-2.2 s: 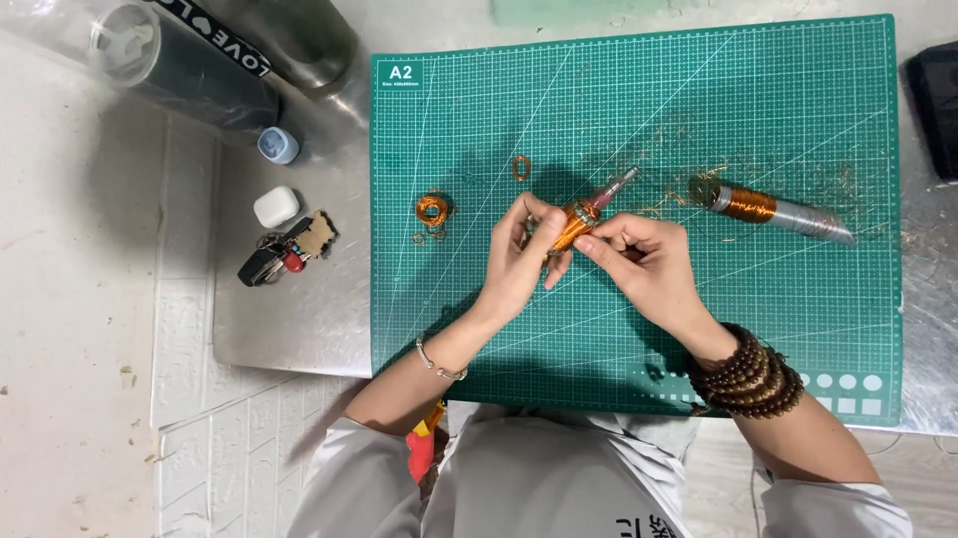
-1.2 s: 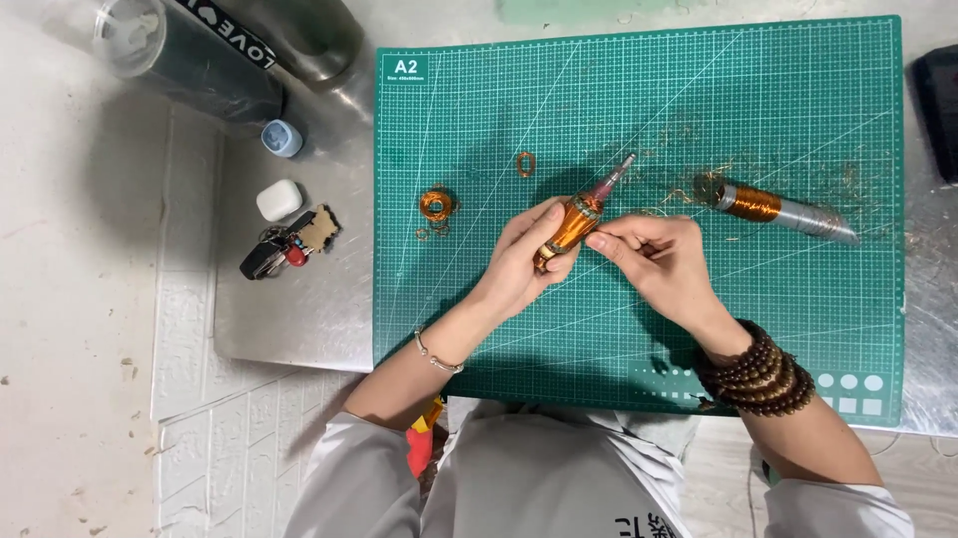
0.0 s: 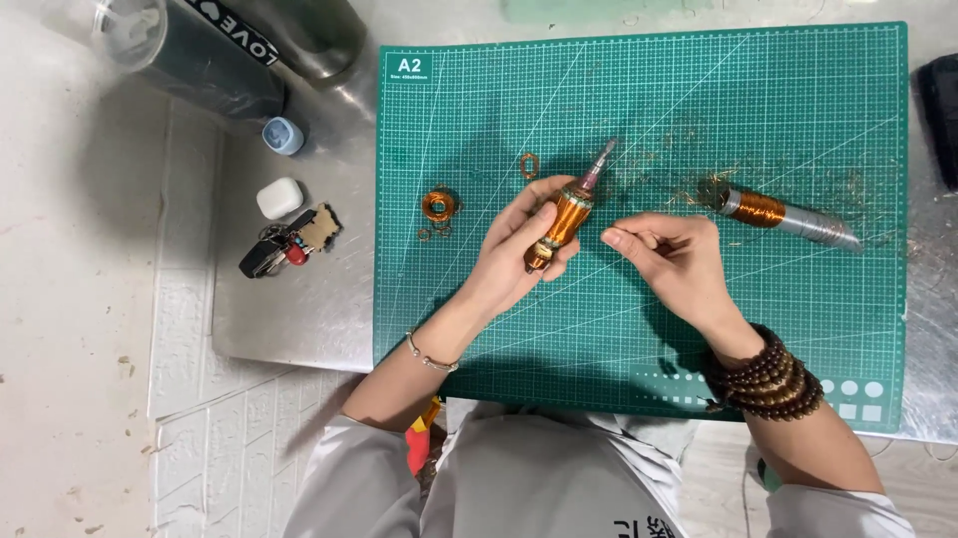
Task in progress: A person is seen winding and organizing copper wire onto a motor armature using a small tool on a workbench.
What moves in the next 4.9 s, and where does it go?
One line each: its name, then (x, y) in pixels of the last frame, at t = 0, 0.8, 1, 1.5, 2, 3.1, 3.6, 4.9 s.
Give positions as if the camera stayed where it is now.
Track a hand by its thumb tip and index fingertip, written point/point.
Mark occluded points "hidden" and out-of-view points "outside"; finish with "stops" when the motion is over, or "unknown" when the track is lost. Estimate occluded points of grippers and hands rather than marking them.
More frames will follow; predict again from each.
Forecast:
copper-wound armature with pointed metal shaft: (569, 214) (553, 200) (549, 198) (550, 195) (570, 208) (582, 216) stops
left hand: (552, 210)/(575, 185) (543, 210)/(556, 152) (530, 199)/(548, 150) (541, 212)/(550, 154) (566, 232)/(569, 167) (563, 221)/(586, 188) (569, 224)/(591, 196) (577, 218)/(597, 202)
right hand: (606, 234)/(602, 240) (634, 217)/(635, 220) (637, 221)/(636, 218) (627, 222)/(626, 201) (598, 228)/(589, 235) (600, 234)/(602, 229) (597, 239)/(599, 234) (596, 234)/(592, 233)

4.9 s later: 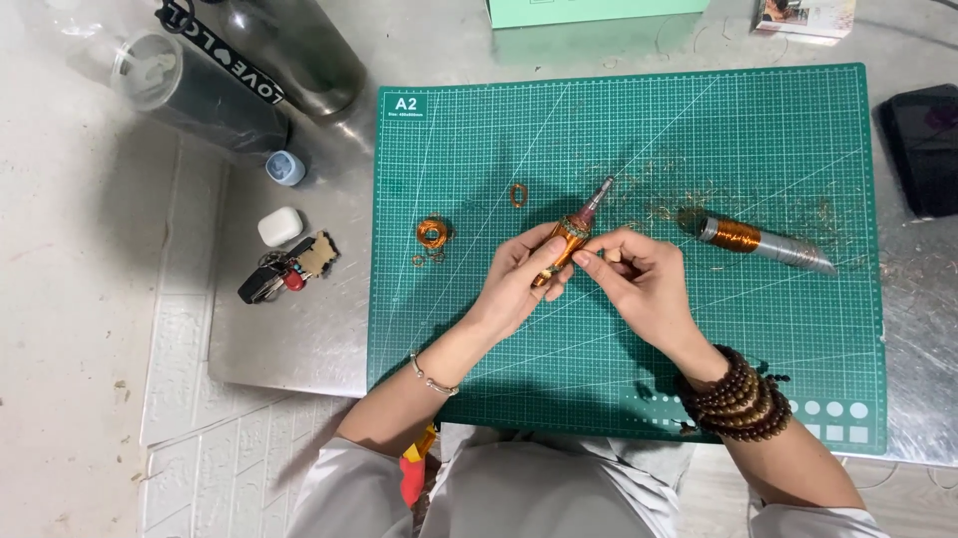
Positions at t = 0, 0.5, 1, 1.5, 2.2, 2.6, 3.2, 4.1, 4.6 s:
copper-wound armature with pointed metal shaft: (569, 238) (564, 233) (570, 245) (570, 245) (555, 240) (541, 239) (532, 229) (485, 204) (433, 189)
left hand: (564, 243)/(583, 229) (567, 251)/(567, 214) (572, 258)/(571, 219) (571, 264)/(574, 227) (550, 260)/(557, 224) (537, 256)/(545, 219) (523, 244)/(535, 210) (476, 221)/(486, 187) (419, 203)/(433, 175)
right hand: (582, 258)/(578, 257) (586, 258)/(579, 253) (595, 267)/(589, 272) (607, 260)/(603, 265) (633, 238)/(632, 245) (650, 226)/(648, 233) (675, 212)/(671, 217) (711, 193)/(713, 204) (731, 191)/(732, 201)

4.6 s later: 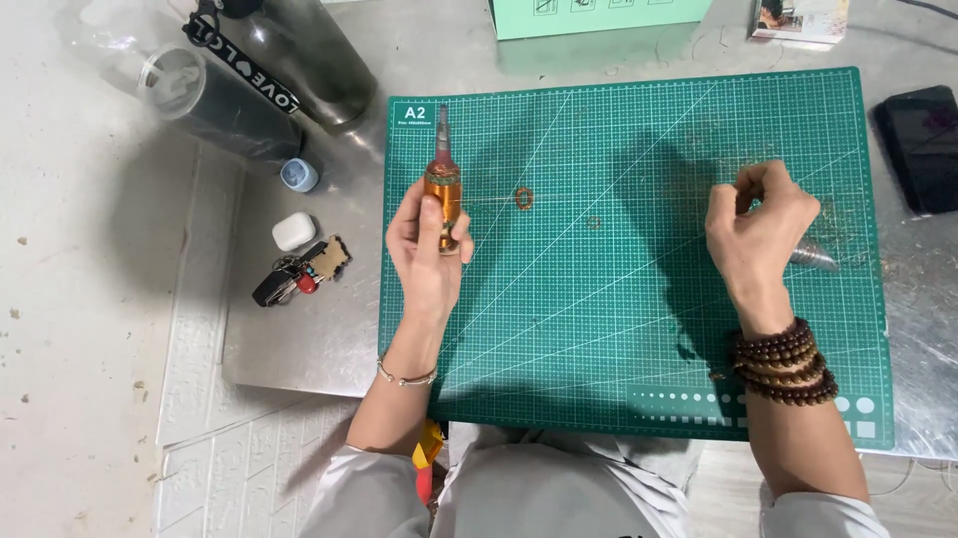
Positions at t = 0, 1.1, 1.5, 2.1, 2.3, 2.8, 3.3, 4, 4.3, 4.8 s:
copper-wound armature with pointed metal shaft: (443, 190) (407, 183) (497, 205) (529, 215) stops
left hand: (431, 203)/(443, 177) (398, 200)/(404, 167) (494, 219)/(496, 185) (518, 221)/(539, 202) (514, 219)/(541, 202) (519, 224)/(548, 212) (526, 227)/(548, 209) (517, 218)/(541, 194) (513, 217)/(535, 194) (519, 224)/(537, 199)
right hand: (731, 189)/(732, 199) (746, 184)/(758, 189) (599, 246)/(611, 181) (551, 226)/(550, 230) (549, 223)/(550, 229) (556, 226)/(556, 229) (556, 232)/(556, 226) (562, 229)/(556, 222) (553, 236)/(542, 227) (552, 236)/(536, 222)

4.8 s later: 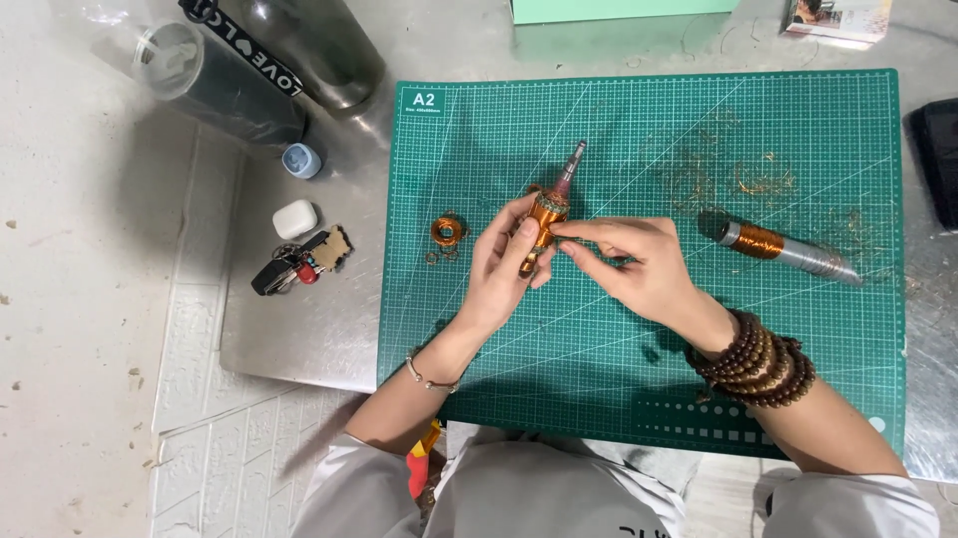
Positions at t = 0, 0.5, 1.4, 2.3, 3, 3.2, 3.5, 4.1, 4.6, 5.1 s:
copper-wound armature with pointed metal shaft: (546, 218) (545, 216) (543, 224) (553, 220) (552, 220) (550, 227) (545, 230) (541, 233) (545, 232) (562, 231)
left hand: (532, 227)/(551, 201) (530, 226)/(547, 197) (526, 222)/(554, 203) (535, 221)/(561, 203) (536, 225)/(559, 210) (535, 228)/(558, 216) (524, 222)/(551, 220) (523, 221)/(531, 225) (519, 212)/(532, 227) (542, 222)/(553, 235)
right hand: (567, 244)/(551, 228) (568, 248)/(550, 238) (570, 240)/(562, 233) (561, 236)/(564, 231) (567, 241)/(568, 236) (566, 242)/(567, 237) (565, 245)/(564, 241) (564, 248)/(559, 246) (568, 247)/(566, 246) (579, 246)/(580, 245)

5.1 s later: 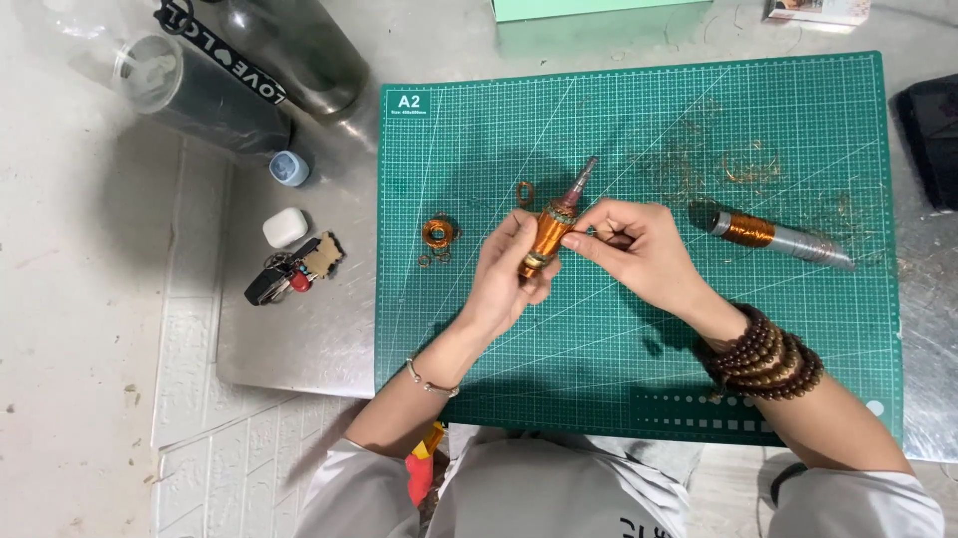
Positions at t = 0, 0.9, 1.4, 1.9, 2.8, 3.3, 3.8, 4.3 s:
copper-wound armature with pointed metal shaft: (552, 229) (558, 240) (562, 236) (569, 238) stops
left hand: (532, 221)/(544, 233) (543, 234)/(557, 241) (544, 232)/(560, 235) (559, 241)/(571, 237) (568, 245)/(586, 229) (567, 249)/(587, 226) (555, 238)/(588, 220) (569, 255)/(588, 226)
right hand: (569, 243)/(570, 242) (571, 247)/(574, 261) (576, 245)/(581, 259) stops

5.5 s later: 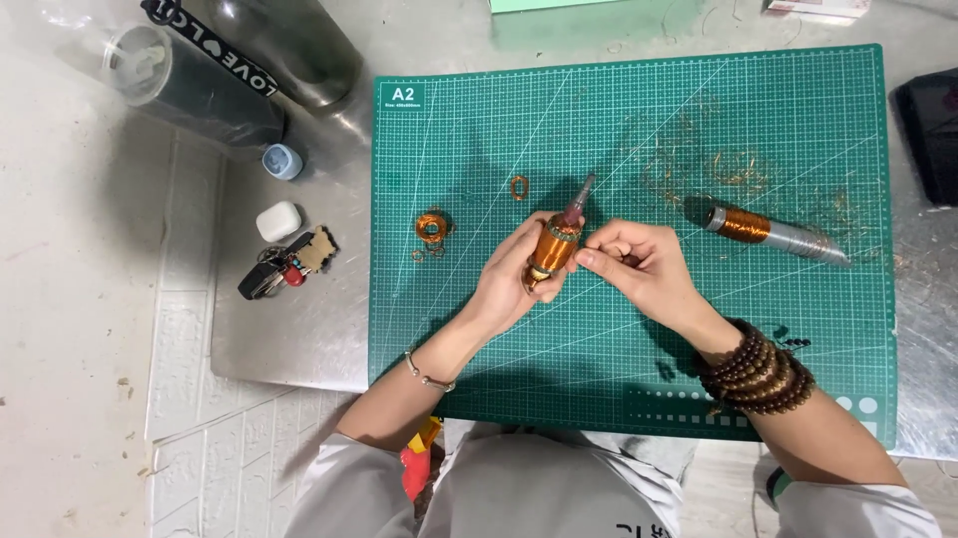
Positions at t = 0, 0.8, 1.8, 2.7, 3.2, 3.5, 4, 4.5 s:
left hand: (536, 230)/(575, 224) (557, 241)/(578, 229) (555, 241)/(576, 219) (551, 235)/(571, 219) (553, 238)/(572, 227) (543, 230)/(567, 230) (554, 240)/(568, 232) (559, 243)/(573, 228)

